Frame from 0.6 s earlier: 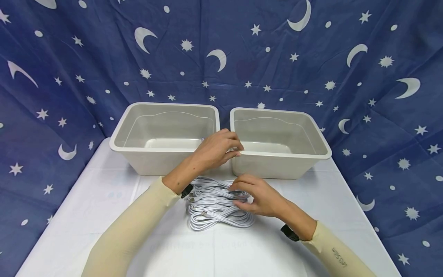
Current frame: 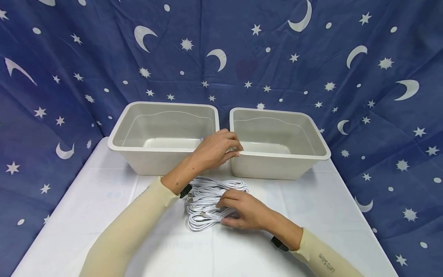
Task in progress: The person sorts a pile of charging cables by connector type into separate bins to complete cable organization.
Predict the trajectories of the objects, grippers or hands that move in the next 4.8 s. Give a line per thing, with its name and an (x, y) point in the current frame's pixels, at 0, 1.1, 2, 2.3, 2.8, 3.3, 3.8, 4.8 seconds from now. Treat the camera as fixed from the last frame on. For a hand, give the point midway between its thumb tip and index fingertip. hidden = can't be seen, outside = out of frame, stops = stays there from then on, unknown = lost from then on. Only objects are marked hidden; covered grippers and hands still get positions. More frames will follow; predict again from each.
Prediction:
coiled white USB cable: (220, 218) (219, 219) (220, 221) (221, 220) (227, 216) (235, 208) (245, 197) (262, 167)
right hand: (219, 214) (215, 218) (217, 221) (218, 220) (225, 215) (233, 206) (241, 194) (261, 166)

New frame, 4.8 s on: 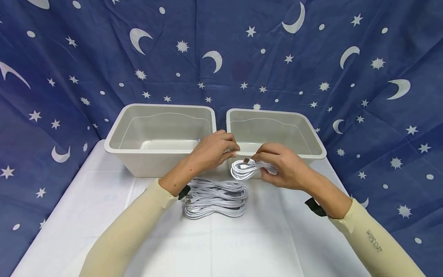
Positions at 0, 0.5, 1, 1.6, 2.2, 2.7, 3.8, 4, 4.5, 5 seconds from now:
coiled white USB cable: (258, 167) (264, 154) (267, 144) hidden hidden hidden hidden hidden hidden hidden
right hand: (257, 165) (263, 153) (268, 143) (269, 142) (264, 148) (260, 154) (241, 176) (238, 178) (227, 181) (219, 180)

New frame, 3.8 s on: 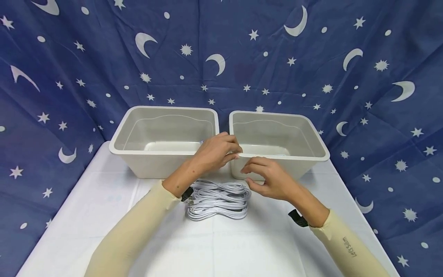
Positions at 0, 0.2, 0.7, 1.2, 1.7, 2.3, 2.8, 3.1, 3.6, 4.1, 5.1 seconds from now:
coiled white USB cable: (219, 187) (219, 187) (219, 187) (219, 187) (219, 187) (217, 186) (217, 186) (219, 185) (222, 186) (227, 186) (243, 175)
right hand: (244, 177) (240, 180) (230, 182) (222, 182) (217, 185) (215, 186) (216, 185) (218, 184) (222, 185) (232, 184) (251, 171)

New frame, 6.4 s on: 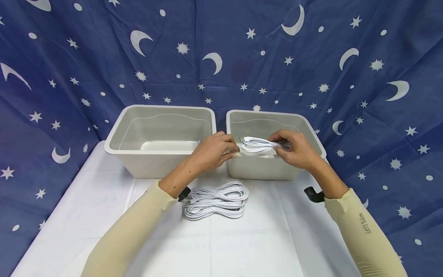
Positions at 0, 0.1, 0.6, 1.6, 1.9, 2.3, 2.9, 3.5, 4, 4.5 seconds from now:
right hand: (272, 145) (273, 144) (273, 146) (264, 156) (260, 161) (249, 173) (233, 186) (219, 193) (216, 195) (215, 194)

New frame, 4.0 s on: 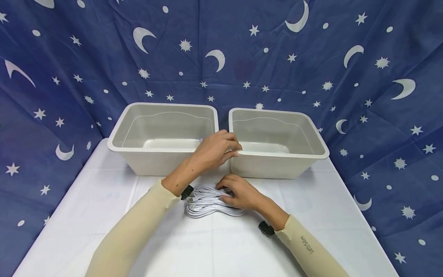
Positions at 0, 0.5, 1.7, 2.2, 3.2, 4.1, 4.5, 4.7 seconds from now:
coiled white USB cable: (218, 194) (219, 194) (224, 192) (226, 190) (247, 171) (267, 145) (274, 139) (274, 139)
right hand: (218, 193) (217, 192) (224, 189) (230, 186) (253, 169) (272, 145) (279, 140) (279, 140)

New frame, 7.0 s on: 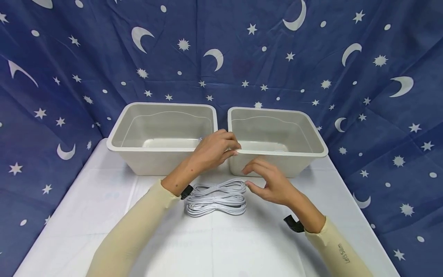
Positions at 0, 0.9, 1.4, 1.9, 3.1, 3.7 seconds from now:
right hand: (243, 179) (224, 191) (216, 195) (213, 199) (215, 199) (217, 197)

